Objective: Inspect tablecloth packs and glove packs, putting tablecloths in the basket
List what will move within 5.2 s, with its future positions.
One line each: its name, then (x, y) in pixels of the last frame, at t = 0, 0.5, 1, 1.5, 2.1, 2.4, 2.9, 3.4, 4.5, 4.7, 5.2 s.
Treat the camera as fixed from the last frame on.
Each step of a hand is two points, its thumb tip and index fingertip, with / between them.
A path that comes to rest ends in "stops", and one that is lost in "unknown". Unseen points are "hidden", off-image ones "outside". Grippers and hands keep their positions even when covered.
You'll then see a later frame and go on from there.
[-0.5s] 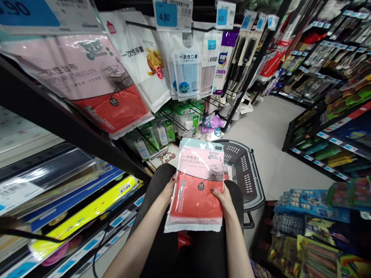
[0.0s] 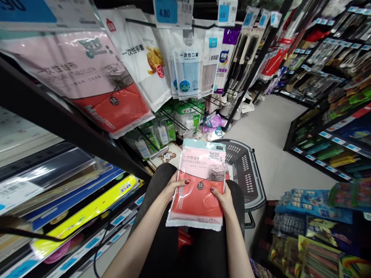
pink and red tablecloth pack: hidden hidden hidden hidden hidden (182, 187) (186, 170) hidden hidden hidden hidden
pink and red tablecloth pack: (199, 185) (198, 186) (198, 187) (198, 187) (199, 187) (216, 191) (211, 193) (202, 189) (198, 187) stops
left hand: (188, 183)/(188, 168) (189, 181)/(189, 170) (189, 180)/(189, 170) (190, 181)/(190, 169) (188, 174)/(189, 171) (189, 174)/(190, 168) (181, 174)/(193, 175) (185, 177)/(186, 173) (187, 177)/(190, 172) stops
right hand: (212, 188)/(215, 179) (213, 186)/(214, 178) (212, 185)/(212, 178) (212, 185)/(213, 178) (214, 186)/(214, 180) (234, 188)/(232, 182) (197, 189)/(203, 172) (221, 184)/(221, 177) (214, 184)/(213, 179) stops

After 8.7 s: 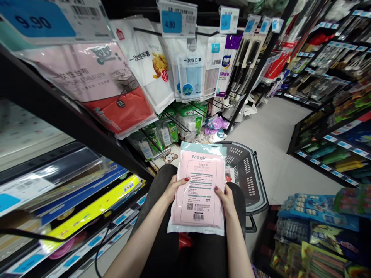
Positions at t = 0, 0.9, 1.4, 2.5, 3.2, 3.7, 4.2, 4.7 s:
right hand: (215, 188)/(215, 182) (216, 187)/(214, 181) (216, 187)/(214, 181) (180, 194)/(183, 181) (213, 189)/(213, 180) (214, 190)/(215, 179) stops

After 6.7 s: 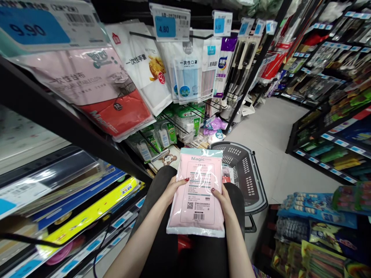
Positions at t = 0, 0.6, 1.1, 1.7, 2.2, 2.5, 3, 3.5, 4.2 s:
pink and red tablecloth pack: (198, 192) (198, 191) (198, 191) (198, 191) (198, 192) (198, 191) (199, 190) (212, 193) (209, 207)
left hand: (189, 180)/(191, 174) (189, 180)/(191, 174) (189, 180)/(191, 174) (189, 180)/(191, 174) (188, 180)/(190, 175) (187, 180)/(189, 176) (186, 179)/(188, 177) (184, 176)/(187, 172) (185, 195)/(189, 184)
right hand: (213, 189)/(213, 178) (213, 189)/(213, 178) (214, 189)/(213, 178) (214, 189)/(213, 178) (214, 189)/(214, 179) (214, 190)/(215, 178) (215, 192)/(216, 179) (227, 191)/(231, 179) (217, 239)/(229, 198)

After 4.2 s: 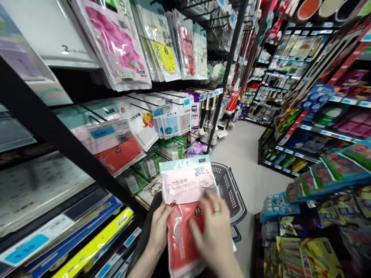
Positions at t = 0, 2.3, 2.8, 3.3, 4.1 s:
pink and red tablecloth pack: (190, 210) (206, 191) (203, 190) (206, 190) (206, 190)
right hand: (195, 224)/(199, 199) (209, 193)/(210, 193) (205, 192)/(212, 188) (213, 189)/(206, 189) (205, 214)/(211, 198)

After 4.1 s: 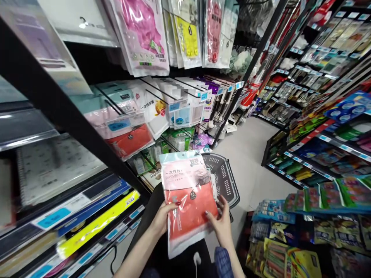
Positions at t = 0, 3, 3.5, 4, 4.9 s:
bunch of pink and red tablecloth packs: hidden hidden (154, 149) (186, 179) (198, 195)

